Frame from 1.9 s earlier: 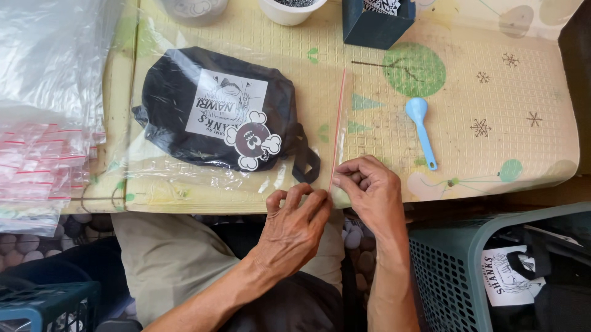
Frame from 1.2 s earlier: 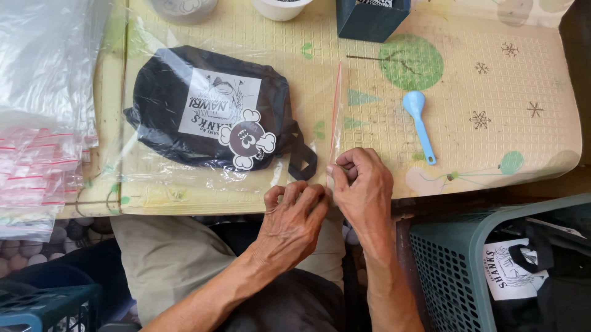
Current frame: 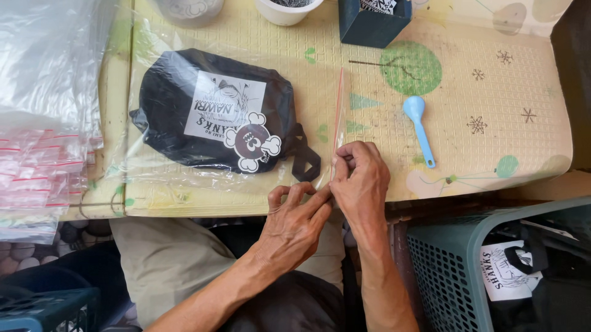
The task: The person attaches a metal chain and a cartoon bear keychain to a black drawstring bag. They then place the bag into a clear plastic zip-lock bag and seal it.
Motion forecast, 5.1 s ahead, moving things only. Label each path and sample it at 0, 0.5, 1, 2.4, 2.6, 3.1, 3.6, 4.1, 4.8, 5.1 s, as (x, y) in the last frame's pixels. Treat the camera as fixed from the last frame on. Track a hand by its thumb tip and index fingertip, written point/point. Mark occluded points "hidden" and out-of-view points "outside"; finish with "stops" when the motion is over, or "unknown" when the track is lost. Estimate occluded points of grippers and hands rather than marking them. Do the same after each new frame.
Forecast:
left hand: (320, 208)/(330, 205) (321, 206)/(331, 199) (326, 195)/(330, 201) (329, 201)/(326, 206) stops
right hand: (337, 159)/(339, 157) (341, 148)/(345, 147) (354, 157)/(351, 152) (331, 134)/(351, 139) (340, 141)/(351, 139) (336, 137)/(349, 138) (335, 122)/(350, 128) (337, 137)/(351, 125) (339, 122)/(349, 124) (336, 136)/(349, 122)

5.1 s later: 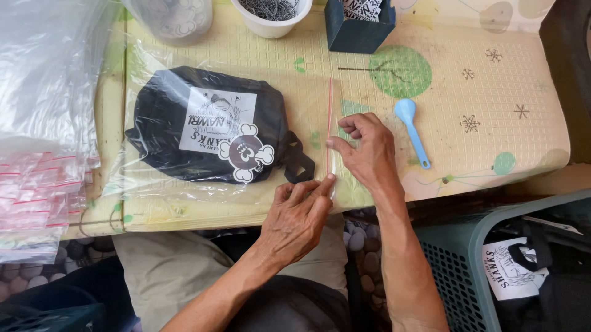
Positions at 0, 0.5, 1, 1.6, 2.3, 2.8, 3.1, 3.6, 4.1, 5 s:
left hand: (328, 206)/(323, 210) (331, 204)/(324, 207) (329, 207)/(321, 210) (330, 206)/(322, 210) (325, 207)/(325, 212) (328, 206)/(326, 212) (330, 209)/(325, 212) (329, 208)/(325, 214) (329, 208)/(325, 214) (317, 83)/(324, 76)
right hand: (328, 142)/(341, 127) (330, 128)/(339, 123) (339, 117)/(339, 120) (329, 115)/(340, 119) (331, 121)/(341, 116) (332, 107)/(343, 113) (336, 112)/(341, 114) (335, 104)/(345, 106) (334, 92)/(343, 95) (337, 86)/(344, 74)

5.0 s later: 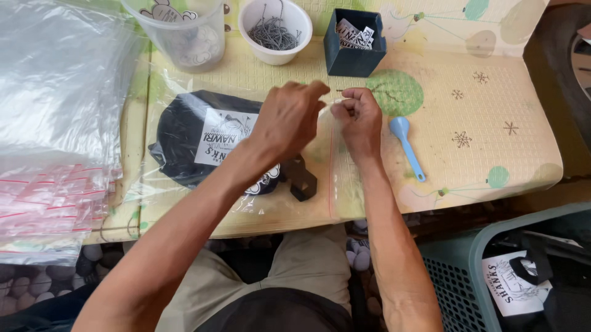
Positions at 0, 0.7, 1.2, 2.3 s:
left hand: (317, 102)/(323, 97) (335, 109)/(339, 86) (332, 107)/(329, 86) (329, 90)/(326, 83)
right hand: (335, 106)/(342, 95) (338, 109)/(344, 98) (330, 110)/(342, 102) (336, 132)/(341, 128)

